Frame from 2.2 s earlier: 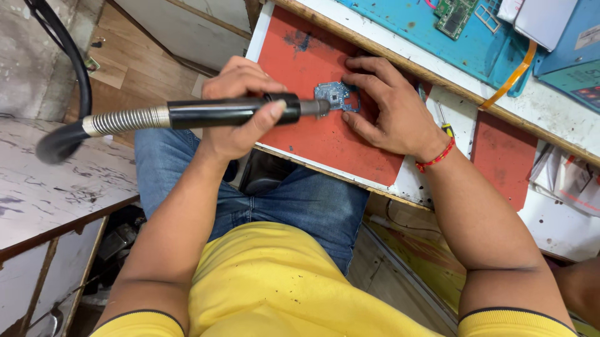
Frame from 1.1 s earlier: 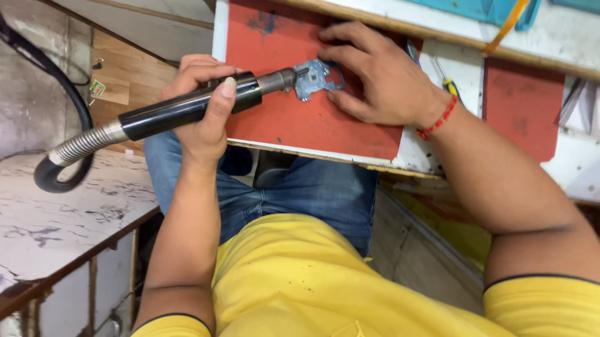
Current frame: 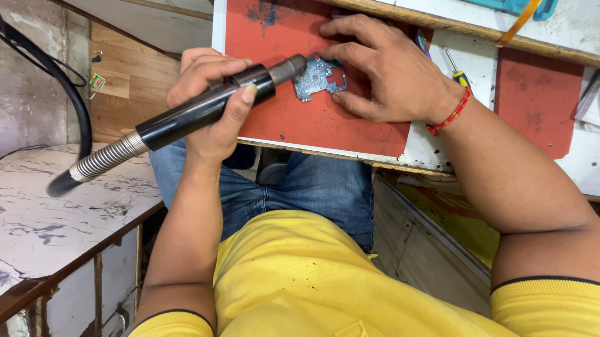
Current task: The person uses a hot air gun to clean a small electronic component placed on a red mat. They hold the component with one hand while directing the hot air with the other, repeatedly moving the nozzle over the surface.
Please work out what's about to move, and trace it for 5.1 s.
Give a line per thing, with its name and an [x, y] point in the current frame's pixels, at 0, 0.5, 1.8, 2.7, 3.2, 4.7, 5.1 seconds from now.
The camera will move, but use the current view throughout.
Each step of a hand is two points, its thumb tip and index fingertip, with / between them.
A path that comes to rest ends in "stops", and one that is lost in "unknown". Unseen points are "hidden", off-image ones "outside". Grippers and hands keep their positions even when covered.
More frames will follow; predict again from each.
black hot air gun with hose: [192, 113] [194, 114] [172, 117] [185, 119] [181, 117] [184, 118] [189, 118]
small blue circuit board: [317, 78] [318, 75] [314, 69] [321, 65] [320, 74] [319, 71] [316, 66]
left hand: [258, 91]/[246, 70] [263, 99]/[252, 75] [238, 95]/[233, 77] [250, 90]/[244, 75] [240, 81]/[233, 66] [245, 89]/[236, 72] [249, 91]/[240, 75]
right hand: [339, 99]/[327, 55] [340, 95]/[326, 51] [331, 92]/[320, 46] [341, 93]/[330, 48] [336, 90]/[322, 41] stops

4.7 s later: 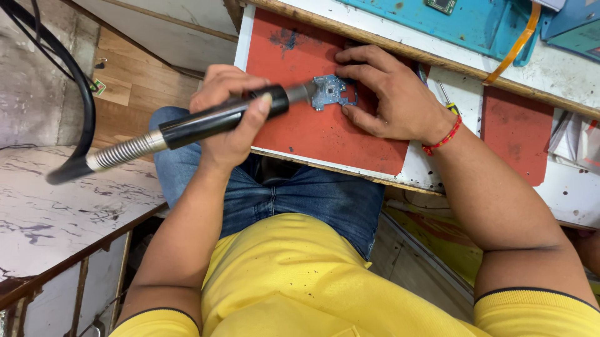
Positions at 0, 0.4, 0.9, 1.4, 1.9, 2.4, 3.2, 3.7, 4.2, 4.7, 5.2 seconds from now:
left hand: [269, 101]/[261, 86] [273, 103]/[263, 88] [272, 101]/[264, 87] [274, 113]/[267, 95] [269, 105]/[261, 91] [271, 107]/[265, 93] [258, 96]/[252, 84] [260, 100]/[254, 86] [261, 92]/[255, 81] [269, 97]/[264, 83] [273, 106]/[268, 88]

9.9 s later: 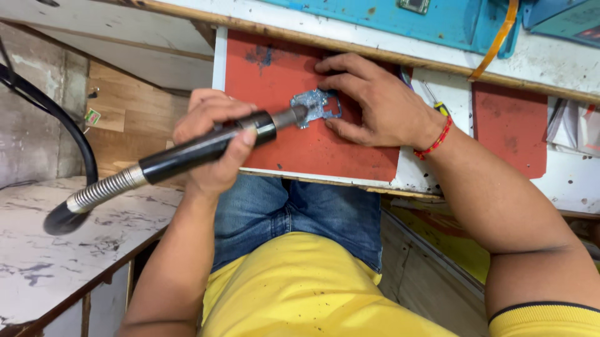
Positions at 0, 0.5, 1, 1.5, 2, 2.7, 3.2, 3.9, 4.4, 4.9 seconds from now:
black hot air gun with hose: [197, 152] [190, 154] [186, 146] [189, 146] [195, 157] [194, 155] [189, 155] [185, 156] [192, 163] [191, 161]
small blue circuit board: [315, 105] [311, 100] [312, 102] [316, 100] [312, 100] [315, 105] [322, 111] [319, 117] [318, 120] [309, 106]
left hand: [254, 128]/[244, 108] [247, 124]/[236, 108] [248, 122]/[237, 106] [252, 126]/[242, 109] [252, 128]/[241, 111] [251, 124]/[240, 110] [241, 130]/[237, 118] [242, 124]/[234, 111] [254, 141]/[249, 124] [252, 140]/[243, 123]
right hand: [332, 122]/[322, 84] [329, 122]/[316, 80] [330, 125]/[319, 83] [330, 120]/[322, 81] [332, 120]/[320, 83] [337, 122]/[324, 84] [345, 124]/[330, 87] [341, 137]/[325, 94] [335, 133]/[319, 92] [331, 126]/[318, 87]

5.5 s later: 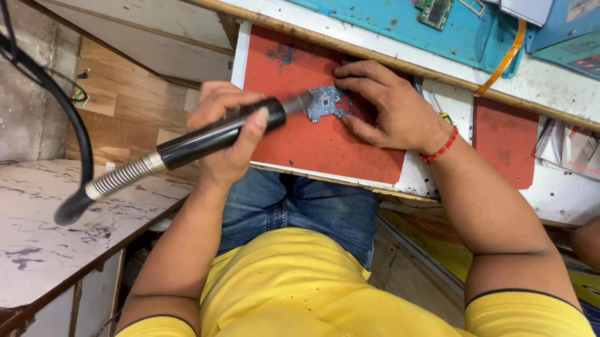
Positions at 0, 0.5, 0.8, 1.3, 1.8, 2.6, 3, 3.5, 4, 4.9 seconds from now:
black hot air gun with hose: [210, 139] [215, 142] [210, 137] [212, 132] [213, 144] [211, 142] [217, 149] [206, 138] [197, 131] [203, 132]
small blue circuit board: [327, 103] [324, 100] [323, 102] [328, 99] [326, 98] [326, 100] [325, 90] [320, 99] stops
left hand: [270, 122]/[261, 107] [274, 130]/[268, 111] [265, 108]/[251, 93] [267, 106]/[257, 92] [273, 130]/[267, 114] [263, 119]/[253, 104] [273, 121]/[262, 108] [259, 106]/[248, 97] [251, 102]/[243, 92] [259, 109]/[247, 91]
right hand: [348, 123]/[338, 84] [346, 120]/[338, 81] [346, 119]/[338, 81] [341, 118]/[339, 80] [345, 118]/[338, 80] [341, 121]/[336, 81] [332, 117]/[340, 78] [332, 134]/[324, 82] [325, 128]/[315, 59] [333, 127]/[320, 70]

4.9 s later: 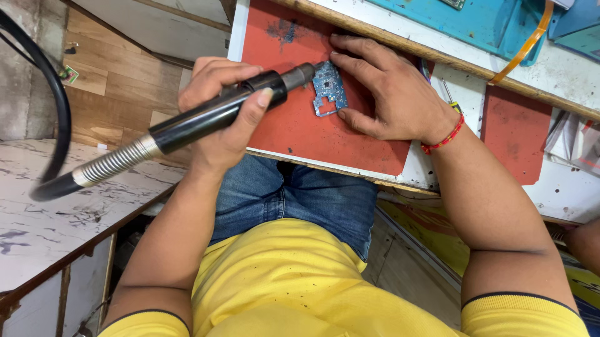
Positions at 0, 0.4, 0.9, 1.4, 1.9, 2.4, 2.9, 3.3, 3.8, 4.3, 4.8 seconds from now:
black hot air gun with hose: [206, 119] [218, 127] [218, 129] [217, 121] [205, 121] [208, 124] [207, 129] [238, 141] [214, 133] [210, 132] [213, 126]
small blue circuit board: [328, 88] [326, 97] [326, 96] [327, 99] [339, 89] [335, 77] [334, 78] [340, 106] [340, 90] [339, 94] [340, 95]
left hand: [268, 95]/[254, 75] [285, 111]/[271, 89] [288, 116]/[273, 91] [280, 100]/[263, 79] [265, 98]/[253, 82] [274, 105]/[261, 86] [272, 117]/[266, 96] [277, 125]/[267, 106] [275, 111]/[265, 92] [273, 113]/[265, 99] [278, 111]/[265, 96]
right hand: [344, 117]/[333, 54] [345, 123]/[333, 63] [344, 124]/[332, 65] [342, 126]/[330, 64] [341, 117]/[339, 50] [359, 101]/[345, 59] [344, 107]/[350, 57] [357, 117]/[350, 70] stops

